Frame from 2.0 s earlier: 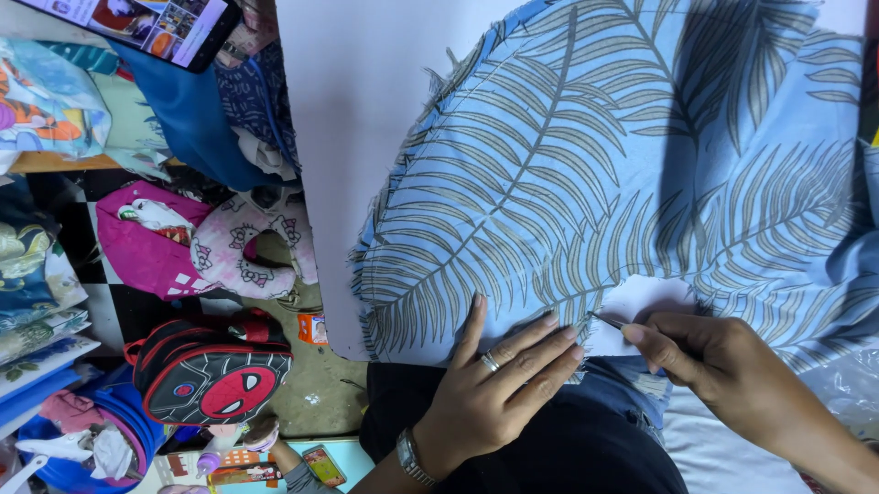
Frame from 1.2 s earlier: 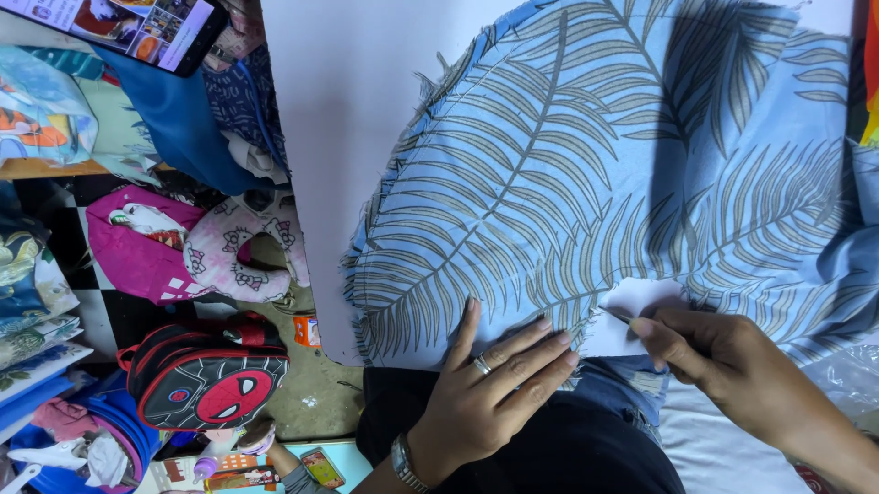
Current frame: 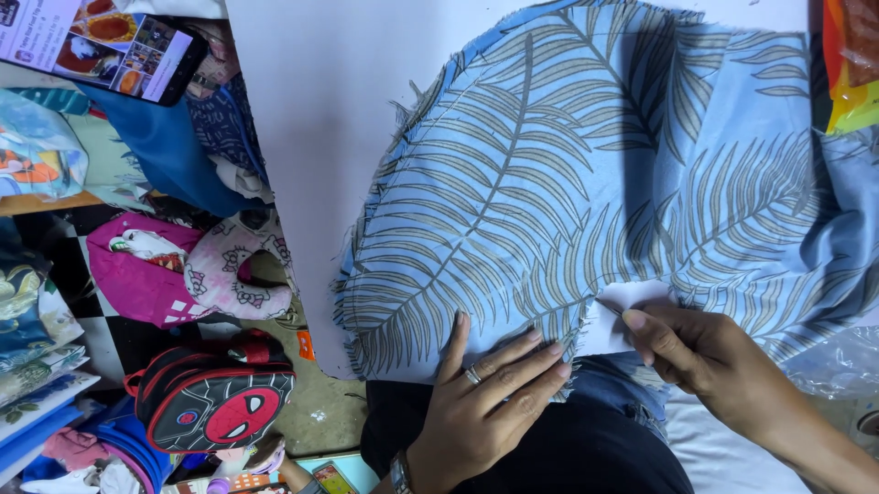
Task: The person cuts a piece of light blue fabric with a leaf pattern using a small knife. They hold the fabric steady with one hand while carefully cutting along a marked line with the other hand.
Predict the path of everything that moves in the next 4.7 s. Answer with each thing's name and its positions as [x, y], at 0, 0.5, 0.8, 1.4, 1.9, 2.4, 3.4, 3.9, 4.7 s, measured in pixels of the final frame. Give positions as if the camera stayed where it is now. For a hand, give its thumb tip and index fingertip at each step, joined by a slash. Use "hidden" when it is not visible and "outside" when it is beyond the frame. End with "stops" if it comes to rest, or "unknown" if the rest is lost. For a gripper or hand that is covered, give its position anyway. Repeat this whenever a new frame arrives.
light blue leaf-patterned fabric: [602, 196] [609, 202] [609, 205] [620, 211] [619, 213] [634, 212] [637, 239] stops
small dark thread snips: [619, 312] [621, 327] [615, 324] [620, 347] [614, 346] [634, 351] [613, 337] stops
left hand: [563, 380]/[570, 371] [559, 390]/[566, 380] [557, 391]/[565, 380] [549, 394]/[558, 390] [544, 391]/[557, 390] [560, 317]/[575, 290] [561, 339]/[559, 272] [570, 340]/[564, 275] [563, 342]/[557, 279]
right hand: [635, 318]/[642, 368] [636, 326]/[630, 371] [630, 323]/[635, 375] [635, 333]/[611, 376] [618, 331]/[605, 370] [644, 337]/[624, 377] [629, 356]/[602, 373] [624, 354]/[609, 387] [631, 353]/[605, 391]

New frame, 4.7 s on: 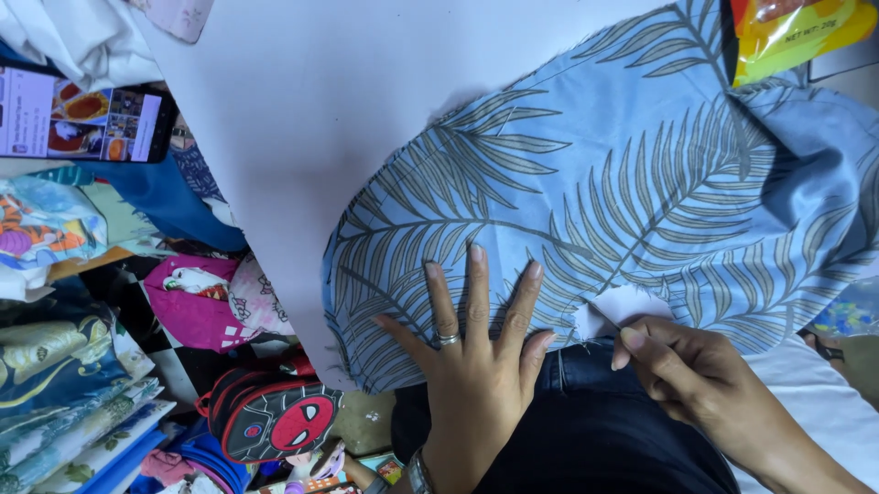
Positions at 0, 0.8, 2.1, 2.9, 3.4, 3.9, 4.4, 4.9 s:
light blue leaf-patterned fabric: [611, 217] [617, 217] [621, 219] [644, 215] [639, 219] [635, 220] [632, 230] [650, 230]
small dark thread snips: [614, 324] [616, 329] [607, 337] [617, 333] [613, 330] [621, 341] [621, 339] [624, 345]
left hand: [557, 331]/[536, 269] [567, 305]/[582, 246] [569, 331]/[565, 270] [585, 286]/[631, 245] [589, 294]/[623, 250] [588, 300]/[613, 253] [592, 314]/[605, 261] [620, 312]/[642, 270]
right hand: [635, 332]/[616, 374] [640, 337]/[614, 375] [621, 345]/[602, 383] [631, 343]/[610, 378] [624, 340]/[612, 380] [636, 351]/[614, 388] [630, 340]/[610, 377] [635, 350]/[614, 385]

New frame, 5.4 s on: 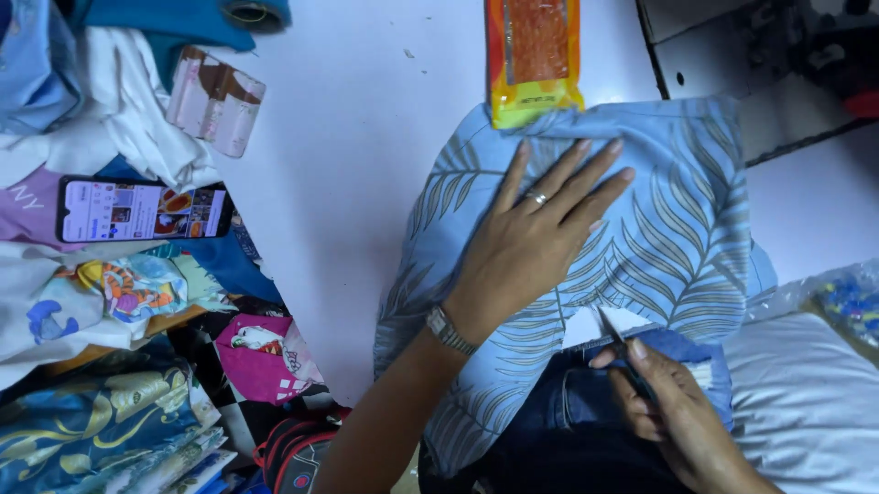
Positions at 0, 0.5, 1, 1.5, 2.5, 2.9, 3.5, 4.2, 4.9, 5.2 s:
light blue leaf-patterned fabric: [570, 247] [561, 230] [557, 229] [559, 227] [563, 225] stops
left hand: [592, 217]/[631, 174] [557, 247]/[555, 197] [558, 247]/[554, 200] [560, 251]/[554, 202] [555, 253]/[550, 204] [552, 255]/[549, 204] [549, 258]/[545, 207] [547, 262]/[544, 211] [575, 273]/[611, 237] [581, 272]/[610, 236]
right hand: [631, 347]/[593, 368] [623, 345]/[622, 388] [626, 346]/[623, 388] [625, 349]/[640, 399] [630, 343]/[634, 389] [628, 344]/[639, 391] [643, 348]/[643, 394] [643, 350]/[645, 393] stops

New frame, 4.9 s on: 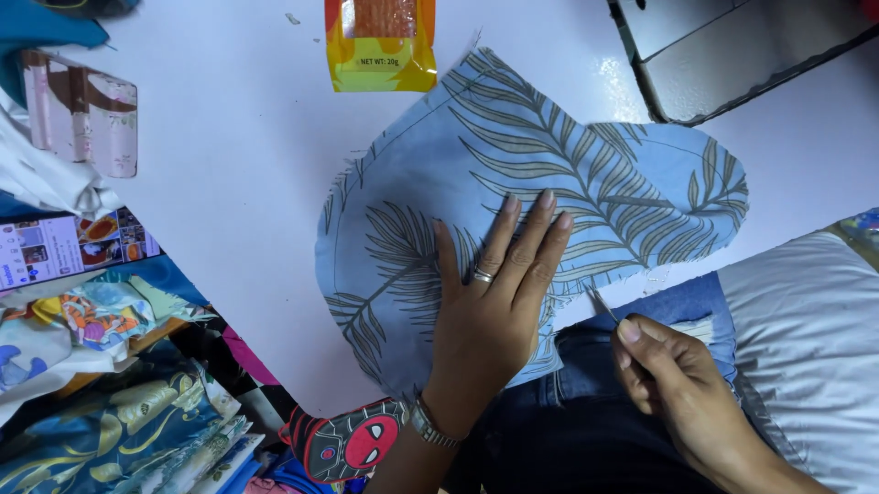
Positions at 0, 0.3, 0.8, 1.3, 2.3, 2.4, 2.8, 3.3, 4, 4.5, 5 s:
light blue leaf-patterned fabric: [515, 215] [513, 216] [514, 217] [514, 217] [513, 221] [514, 221] [514, 223] [509, 232] stops
small dark thread snips: [614, 318] [612, 317] [628, 316] [642, 317] [640, 316] [639, 314] [639, 318] [650, 313] [658, 315] [682, 321] [661, 311]
left hand: [531, 265]/[566, 219] [537, 263]/[565, 217] [532, 262]/[565, 217] [530, 262]/[564, 217] [530, 271]/[569, 227] [530, 271]/[570, 227] [535, 271]/[569, 228] [535, 272]/[566, 232] stops
right hand: [624, 324]/[628, 372] [622, 321]/[634, 374] [639, 321]/[637, 368] [652, 321]/[653, 370] [648, 318]/[651, 366] [647, 317]/[648, 365] [645, 320]/[655, 371] [659, 313]/[655, 363] [665, 318]/[665, 367] [689, 320]/[681, 369] [668, 309]/[662, 358]

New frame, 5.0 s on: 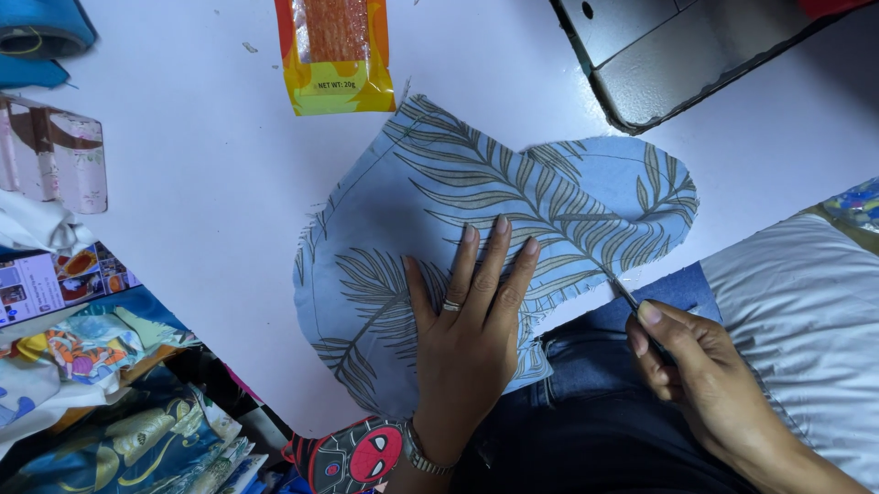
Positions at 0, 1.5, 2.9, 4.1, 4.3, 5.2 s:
light blue leaf-patterned fabric: [478, 247] [479, 246] [470, 259] [487, 261] [490, 281] [511, 251]
small dark thread snips: [639, 309] [643, 295] [665, 302] [684, 293] [704, 289] [731, 279]
left hand: [509, 285]/[534, 244] [510, 284]/[533, 245] [536, 301]/[557, 274] [560, 281]/[583, 244] [597, 213]/[609, 182] [634, 218]/[637, 134]
right hand: [646, 306]/[643, 356] [657, 303]/[666, 358] [681, 308]/[680, 360] [698, 299]/[703, 350] [721, 298]/[723, 348] [751, 286]/[737, 332]

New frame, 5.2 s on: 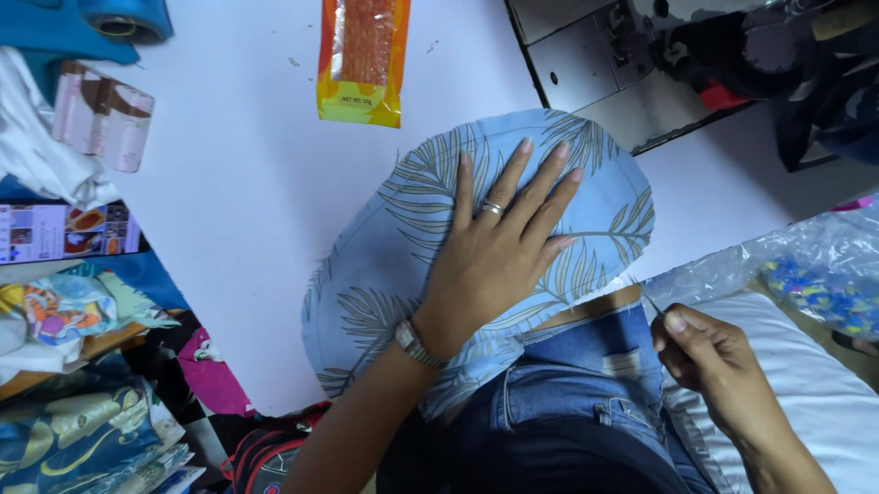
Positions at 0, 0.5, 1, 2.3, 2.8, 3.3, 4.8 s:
light blue leaf-patterned fabric: [478, 254] [474, 246] [478, 234] [480, 232] [479, 231] [480, 234] [474, 238]
small dark thread snips: [658, 309] [641, 313] [625, 325] [644, 319] [656, 317] [646, 322] [665, 294]
left hand: [578, 240]/[582, 172] [573, 244]/[582, 180] [585, 268]/[579, 180] [581, 270]/[577, 182] stops
right hand: [671, 315]/[660, 356] [655, 313]/[638, 356] [635, 327]/[621, 370] [654, 323]/[649, 368] [667, 321]/[664, 364] [662, 324]/[662, 372] [679, 298]/[680, 347]

